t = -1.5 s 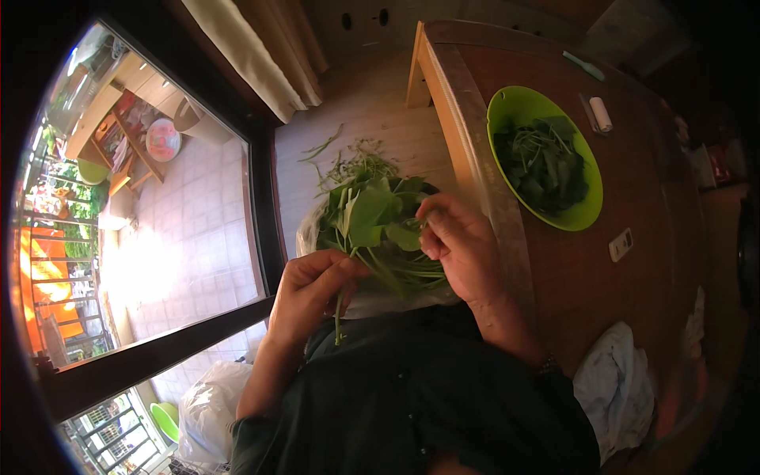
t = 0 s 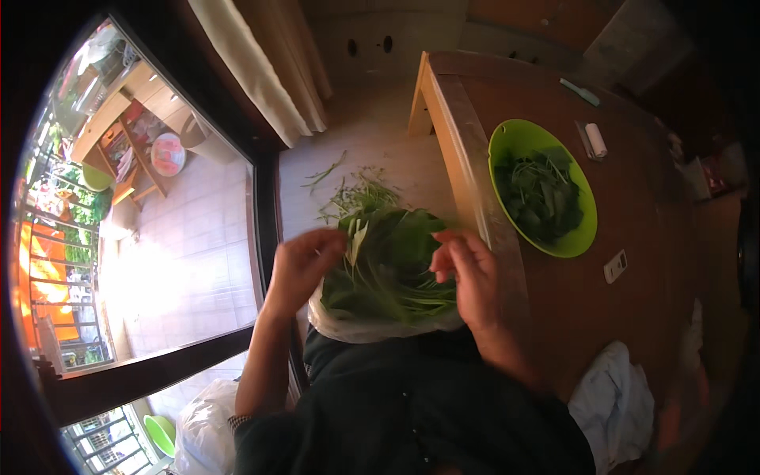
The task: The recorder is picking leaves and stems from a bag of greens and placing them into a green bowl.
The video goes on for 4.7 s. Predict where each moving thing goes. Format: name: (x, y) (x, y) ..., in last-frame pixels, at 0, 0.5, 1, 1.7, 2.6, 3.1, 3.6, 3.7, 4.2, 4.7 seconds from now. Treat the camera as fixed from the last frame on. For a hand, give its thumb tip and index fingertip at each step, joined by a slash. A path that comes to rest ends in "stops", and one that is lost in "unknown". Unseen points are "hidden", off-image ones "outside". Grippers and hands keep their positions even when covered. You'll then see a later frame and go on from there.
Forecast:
leafy green stem: (386, 255) (382, 264) (379, 275) (393, 286) (402, 312) (395, 290) (400, 281) (398, 282) (394, 286) (394, 287)
left hand: (331, 237)/(335, 228) (368, 269)/(380, 263) (372, 271)/(376, 271) (390, 295)/(392, 292) (396, 294)/(395, 293) (390, 292)/(397, 287) (388, 296)/(388, 286) (382, 295)/(383, 285) stops
right hand: (459, 240)/(441, 239) (406, 285)/(395, 265) (397, 300)/(382, 276) (399, 289)/(397, 277) (536, 205)/(518, 189) (403, 295)/(400, 286) (417, 281)/(415, 275) (415, 282)/(413, 276) (410, 289)/(413, 287) (408, 286)/(408, 286)

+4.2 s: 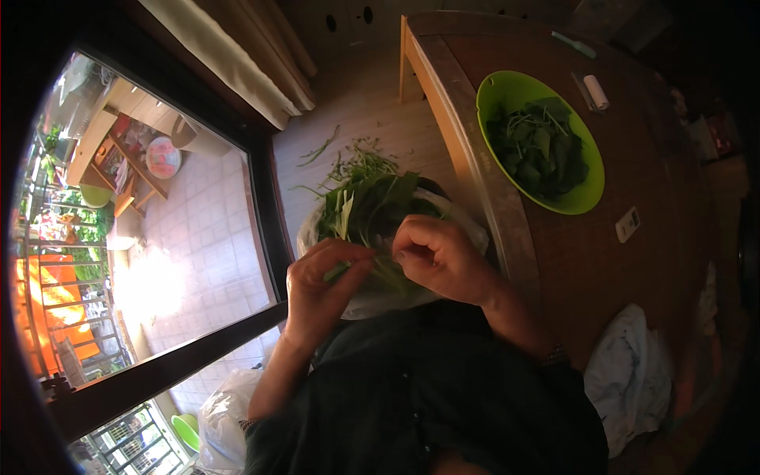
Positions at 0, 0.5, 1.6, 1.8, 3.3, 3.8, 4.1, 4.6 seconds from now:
leafy green stem: (385, 256) (386, 258) (373, 253) (365, 251) (354, 241) (375, 253) stops
left hand: (365, 266)/(367, 258) (372, 267)/(372, 262) (361, 252)/(363, 248) (352, 244)/(353, 238) (334, 253)/(322, 236) (358, 257)/(361, 252) (359, 257)/(359, 252) (365, 264)/(366, 257)
right hand: (401, 258)/(404, 255) (399, 255)/(399, 255) (388, 260)/(391, 257) (385, 268)/(386, 269) (384, 257)/(380, 259) (394, 256)/(390, 255) stops

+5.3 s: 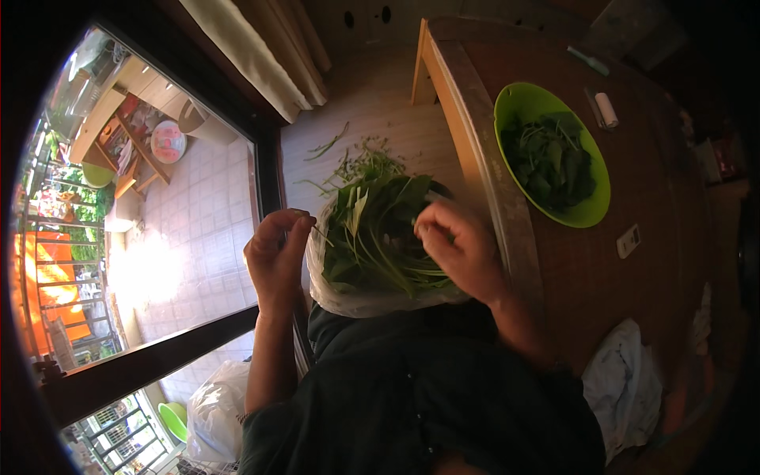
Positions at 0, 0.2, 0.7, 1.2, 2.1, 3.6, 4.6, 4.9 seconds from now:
leafy green stem: (327, 237) (352, 242) (358, 237) (368, 240) (369, 224) hidden hidden hidden
left hand: (304, 220)/(303, 215) (334, 225)/(336, 225) (334, 219)/(344, 226) (348, 224)/(355, 224) (356, 234)/(362, 228) (390, 254)/(400, 253) (352, 248)/(344, 245) (352, 239)/(343, 237)
right hand: (424, 229)/(421, 230) (399, 152)/(400, 145) (384, 233)/(383, 228) (386, 242)/(387, 236) (397, 217)/(396, 212) (441, 235)/(437, 224) (386, 254)/(389, 249) (390, 255)/(390, 251)

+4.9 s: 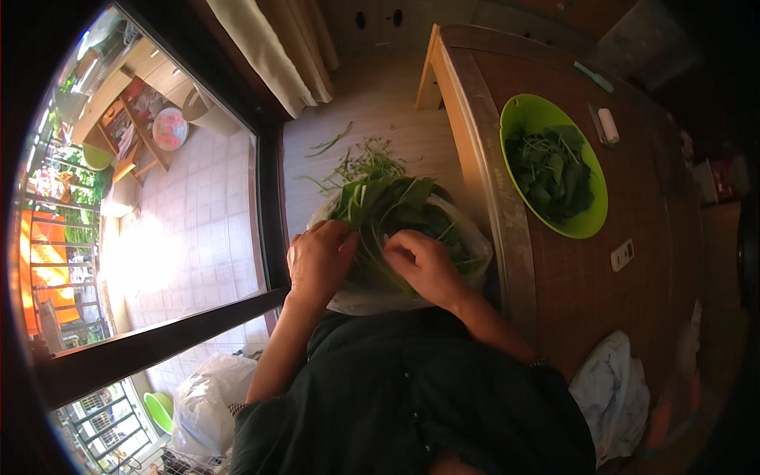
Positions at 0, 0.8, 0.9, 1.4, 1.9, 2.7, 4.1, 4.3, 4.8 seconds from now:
leafy green stem: (366, 243) (385, 238) (388, 240) (400, 242) (393, 278) (399, 250) (397, 259) (390, 259) (351, 229)
left hand: (354, 236)/(345, 234) (379, 250)/(385, 252) (379, 250)/(385, 254) (391, 259)/(400, 262) (395, 251)/(401, 250) (381, 259)/(382, 254) (388, 259)/(387, 256) (378, 250)/(378, 248) (313, 205)/(316, 202)
right hand: (391, 254)/(391, 250) (386, 254)/(382, 236) (388, 253)/(385, 237) (400, 244)/(394, 240) (544, 171)/(523, 153) (422, 244)/(420, 240) (402, 249)/(404, 250) (401, 251)/(404, 252) (417, 263)/(416, 264)

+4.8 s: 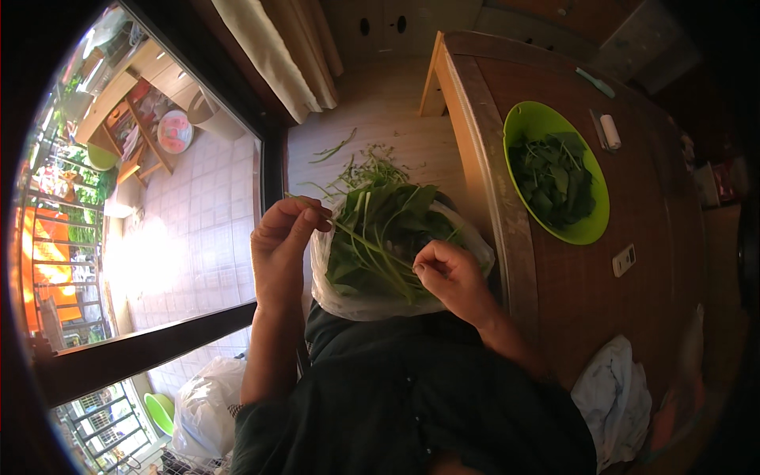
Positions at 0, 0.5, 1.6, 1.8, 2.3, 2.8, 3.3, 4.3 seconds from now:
leafy green stem: (354, 235) (333, 224) (368, 235) (365, 226) (399, 253) (401, 255) (381, 249) (353, 222)
left hand: (317, 212)/(319, 208) (285, 202)/(287, 197) (344, 226)/(345, 217) (361, 254)/(360, 244) (378, 262)/(389, 248) (390, 265)/(393, 256) (367, 238)/(369, 230) (319, 209)/(329, 206)
right hand: (419, 269)/(418, 270) (431, 274)/(432, 276) (405, 254)/(404, 254) (413, 252)/(410, 254) (412, 257)/(410, 261) (413, 255)/(412, 261) (412, 257)/(413, 262) (391, 136)/(394, 127)

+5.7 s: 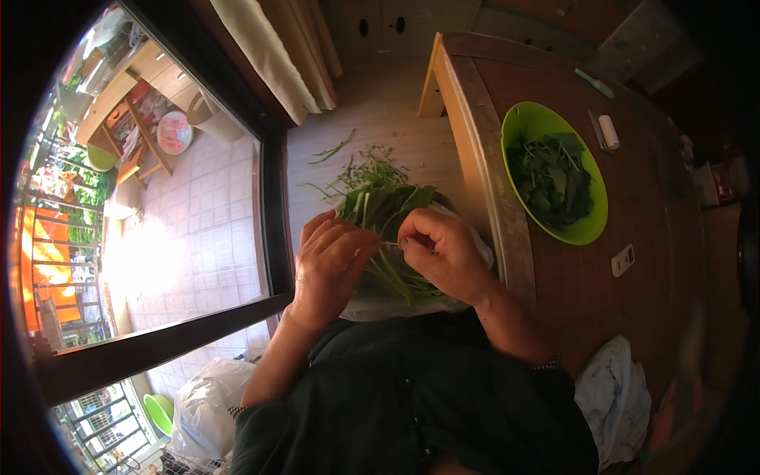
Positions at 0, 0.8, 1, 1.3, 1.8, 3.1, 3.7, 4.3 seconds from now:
leafy green stem: (389, 243) (293, 232) (315, 248) (355, 255) hidden hidden hidden hidden
green stem with broad leaf: hidden hidden hidden hidden (418, 205) (377, 227) (365, 216) (403, 230)
left hand: (371, 245)/(371, 240) (278, 208)/(279, 202) (301, 224)/(302, 221) (347, 236)/(345, 229) (355, 229)/(357, 218) (360, 240)/(367, 237) (343, 228)/(357, 232) (371, 244)/(381, 255)
right hand: (402, 242)/(403, 244) (420, 240)/(421, 240) (425, 206)/(424, 197) (407, 200)/(403, 181) (431, 248)/(424, 246) (400, 281)/(405, 279) (396, 300)/(402, 296) (399, 251)/(397, 237)

